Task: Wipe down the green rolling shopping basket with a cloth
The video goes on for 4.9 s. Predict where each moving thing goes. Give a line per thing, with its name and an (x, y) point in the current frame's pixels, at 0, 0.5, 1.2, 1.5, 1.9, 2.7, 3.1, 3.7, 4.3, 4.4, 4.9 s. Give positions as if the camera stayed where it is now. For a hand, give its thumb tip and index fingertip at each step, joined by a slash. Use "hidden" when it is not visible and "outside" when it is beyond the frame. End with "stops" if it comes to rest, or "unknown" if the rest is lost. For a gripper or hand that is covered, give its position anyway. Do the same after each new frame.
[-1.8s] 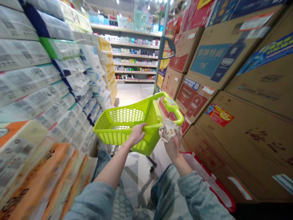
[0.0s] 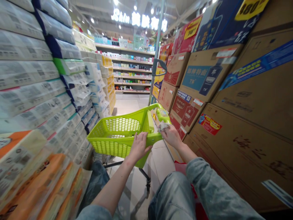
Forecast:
patterned cleaning cloth: (163, 126) (152, 129) (146, 131) (138, 135) (152, 136) (130, 136) (134, 140) (144, 143) (119, 139) (126, 140) (125, 140)
left hand: (152, 145)/(149, 135) (149, 140)/(146, 130) (147, 138)/(144, 135) (139, 140)/(139, 137) (152, 138)/(153, 132) (145, 142)/(145, 133) (136, 138)/(139, 134) (145, 138)/(146, 135) (127, 140)/(128, 139) (131, 140)/(132, 139) (130, 140)/(131, 138)
right hand: (162, 131)/(160, 130) (152, 130)/(153, 134) (147, 125)/(144, 130) (155, 124)/(159, 130) stops

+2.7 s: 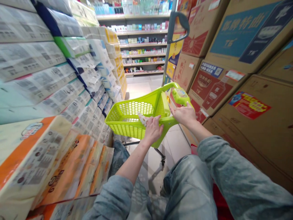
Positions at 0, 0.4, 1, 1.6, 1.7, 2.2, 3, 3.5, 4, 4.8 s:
green rolling shopping basket: (144, 115) (144, 113) (145, 114) (145, 115) (145, 115) (144, 116) (152, 118) (152, 117) (151, 116) (146, 117)
patterned cleaning cloth: (144, 120) (148, 124) (159, 127) (133, 123) (139, 124) (139, 124) (145, 127) (121, 135) (116, 130) (134, 127)
left hand: (160, 126)/(160, 117) (150, 122)/(153, 118) (160, 122)/(160, 119) (141, 124)/(141, 123) (145, 124)/(146, 122) (144, 124)/(144, 122) (149, 129)/(150, 127) (122, 134)/(124, 133) (121, 130)/(124, 128) (140, 127)/(139, 126)
right hand: (170, 108)/(176, 113) (170, 108)/(175, 112) (170, 108)/(176, 113) (170, 108)/(176, 113) (170, 108)/(176, 112) (172, 109)/(175, 114) (159, 119)/(168, 122) (159, 119)/(168, 123) (176, 112)/(179, 115) (166, 116)/(172, 119)

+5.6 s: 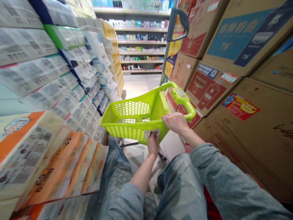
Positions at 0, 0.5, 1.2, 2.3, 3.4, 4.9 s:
green rolling shopping basket: (143, 116) (143, 114) (143, 116) (148, 112) (152, 113) (154, 118)
patterned cleaning cloth: (152, 133) (149, 128) (135, 126) (129, 132) (135, 141) (144, 150)
left hand: (156, 135)/(159, 132) (150, 127)/(151, 127) (137, 126)/(138, 124) (128, 132)/(129, 131) (134, 142)/(136, 141) (143, 149)/(143, 148)
right hand: (163, 117)/(167, 120) (162, 116)/(166, 119) (165, 116)/(170, 119) (147, 119)/(152, 123) (154, 122)/(156, 118) (161, 127)/(161, 121)

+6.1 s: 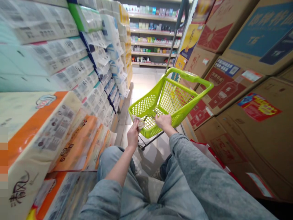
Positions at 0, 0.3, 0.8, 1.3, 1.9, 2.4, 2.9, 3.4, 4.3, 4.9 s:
green rolling shopping basket: (163, 106) (162, 107) (165, 107) (165, 106) (165, 108) (159, 109) (158, 109) (158, 109) (156, 111) (154, 111)
patterned cleaning cloth: (138, 122) (145, 135) (142, 135) (136, 125) (143, 124) (132, 124) (133, 126) (134, 129) (136, 129) (133, 130)
left hand: (137, 127)/(140, 121) (143, 133)/(144, 133) (143, 134)/(143, 134) (135, 125)/(136, 126) (142, 121)/(140, 121) (137, 125)/(136, 125) (135, 122)/(135, 122) (134, 126)/(134, 127) (142, 125)/(141, 124) (137, 128)/(137, 127)
right hand: (156, 115)/(160, 119) (155, 114)/(158, 119) (153, 113)/(156, 119) (159, 111)/(163, 114) (164, 113)/(169, 117) (156, 113)/(161, 117) (154, 113)/(159, 118) (155, 114)/(159, 118) (152, 115)/(156, 119) (150, 116)/(154, 120)

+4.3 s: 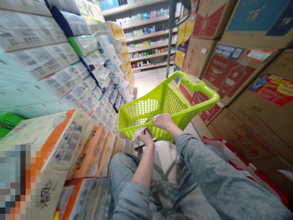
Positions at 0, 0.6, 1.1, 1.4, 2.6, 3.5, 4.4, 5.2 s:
green rolling shopping basket: (157, 112) (154, 113) (155, 113) (155, 113) (155, 113) (157, 111) (149, 114) (146, 114)
patterned cleaning cloth: (140, 133) (137, 134) (137, 133) (140, 137) (147, 136) (150, 131) (151, 131) (138, 137)
left hand: (145, 128)/(145, 127) (141, 132)/(141, 131) (140, 134)/(142, 132) (143, 139)/(145, 138) (152, 138)/(153, 140) (157, 134)/(157, 136) (158, 137)/(156, 138) (140, 138)/(142, 138)
right hand: (153, 118)/(158, 121) (150, 118)/(156, 121) (151, 118)/(157, 121) (152, 119)/(157, 121) (153, 119)/(158, 121) (173, 109)/(179, 110) (161, 111)/(170, 112) (160, 113)/(168, 113)

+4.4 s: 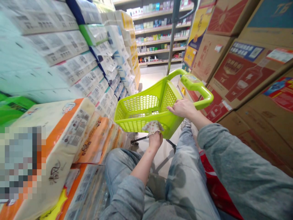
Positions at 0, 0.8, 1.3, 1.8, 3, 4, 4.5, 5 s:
patterned cleaning cloth: (153, 127) (140, 132) (141, 132) (144, 130) (156, 131) (135, 132) (125, 132) (132, 130)
left hand: (160, 134)/(158, 134) (142, 133)/(144, 133) (144, 134)/(146, 135) (148, 130)/(147, 133) (165, 135)/(163, 136) unknown

